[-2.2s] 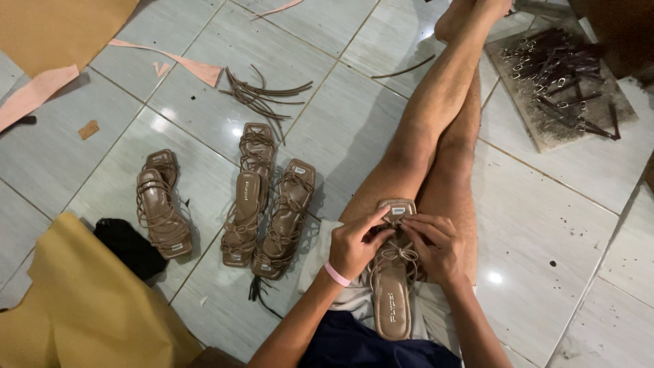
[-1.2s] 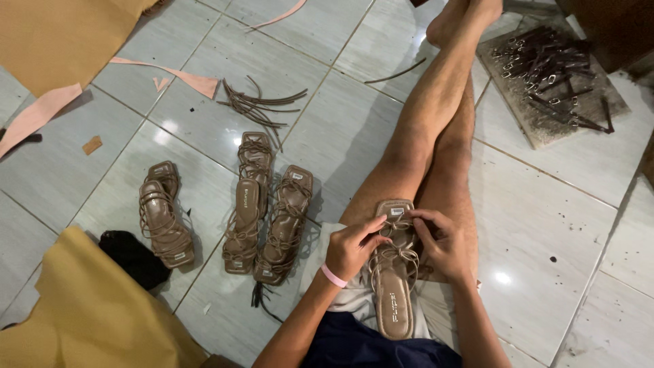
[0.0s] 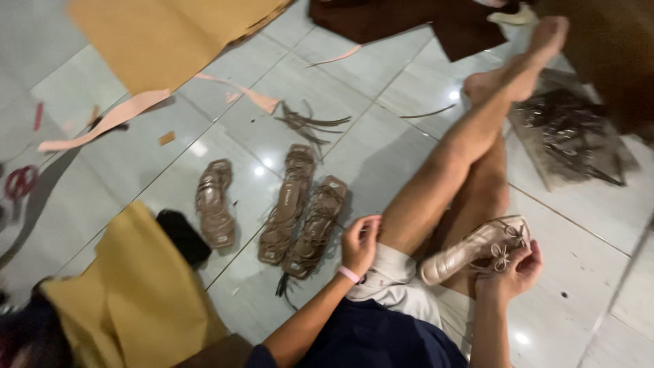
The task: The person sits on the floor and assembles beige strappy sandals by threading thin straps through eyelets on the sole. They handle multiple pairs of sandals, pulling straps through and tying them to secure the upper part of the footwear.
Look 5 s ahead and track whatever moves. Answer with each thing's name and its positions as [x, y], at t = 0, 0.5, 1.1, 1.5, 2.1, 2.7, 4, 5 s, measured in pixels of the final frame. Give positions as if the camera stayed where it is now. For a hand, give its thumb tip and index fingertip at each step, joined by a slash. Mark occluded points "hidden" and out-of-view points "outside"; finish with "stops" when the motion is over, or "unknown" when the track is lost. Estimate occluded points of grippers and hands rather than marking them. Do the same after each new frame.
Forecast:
beige strappy sandal with tied bows: [476, 250] [565, 301] [411, 204] [400, 197] [402, 205] [402, 212] [414, 203] [414, 203]
beige strappy sandal: hidden [456, 214] [456, 214] [456, 214] [456, 214] [456, 214] [447, 216] [433, 214]
left hand: [376, 222]/[379, 218] [350, 196]/[355, 193] [367, 203]/[367, 199] [374, 207]/[373, 203] [399, 204]/[398, 202] [386, 191]/[384, 192] [318, 157]/[307, 148] [308, 161]/[307, 159]
right hand: [526, 249]/[531, 241] [630, 333]/[635, 330] [432, 193]/[433, 184] [429, 202]/[428, 197] [403, 205]/[406, 195] [405, 210]/[408, 206] [518, 65]/[503, 75] [465, 135]/[496, 132]

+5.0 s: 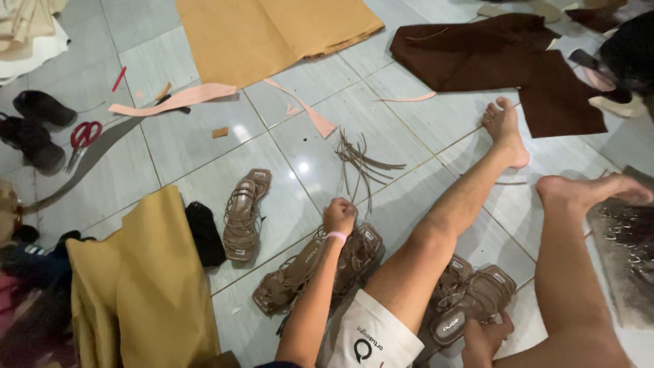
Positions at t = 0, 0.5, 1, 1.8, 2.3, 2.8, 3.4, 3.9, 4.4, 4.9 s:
beige strappy sandal: [472, 308] [474, 325] [469, 333] [459, 335] [481, 354] [428, 366] outside [432, 365] stops
thin beige strap: [356, 192] [362, 213] [349, 185] [361, 187] [387, 209] [499, 342] [506, 351] [554, 314] [499, 317] [457, 307]
left hand: [350, 207]/[348, 204] [354, 246]/[351, 238] [370, 207]/[349, 193] [368, 207]/[368, 208] [377, 232]/[371, 223] [430, 322]/[440, 317] [462, 343]/[466, 320] [438, 352]/[434, 314] [435, 335]/[436, 307] [439, 324]/[436, 317]
right hand: [536, 239]/[572, 244] [475, 340]/[507, 325] [474, 346]/[497, 332] [464, 353]/[485, 336] outside/[501, 349] outside/[457, 349] outside/[516, 357] [508, 342]/[506, 335] [529, 330]/[509, 308] [475, 308]/[473, 298]

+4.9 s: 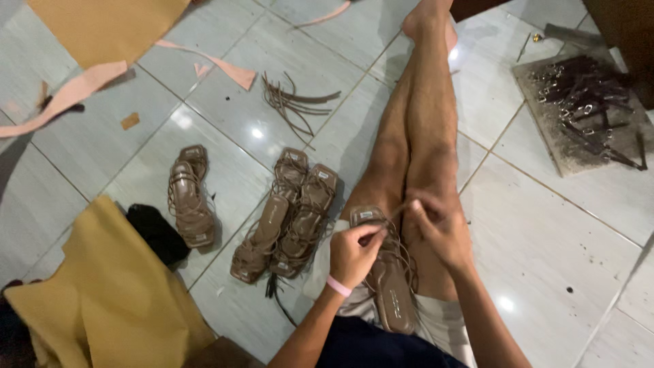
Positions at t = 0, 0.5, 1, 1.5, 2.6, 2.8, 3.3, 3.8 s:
beige strappy sandal: [386, 272] [387, 276] [388, 274] [385, 267] [445, 296] stops
thin beige strap: [398, 213] [404, 193] [372, 203] [384, 214] [461, 287] [488, 323] [474, 319] [471, 321]
left hand: [384, 233]/[381, 228] [377, 263]/[379, 228] [391, 276]/[393, 260] [390, 272]/[391, 264] [449, 291]/[456, 288] [457, 304]/[469, 296] [451, 304]/[461, 300] [447, 305]/[456, 305]
right hand: [413, 207]/[411, 198] [394, 217]/[390, 213] [380, 237]/[372, 228] [389, 235]/[380, 224] [472, 279]/[461, 277] [486, 287]/[477, 278] [478, 328]/[481, 295] [478, 341]/[482, 311]

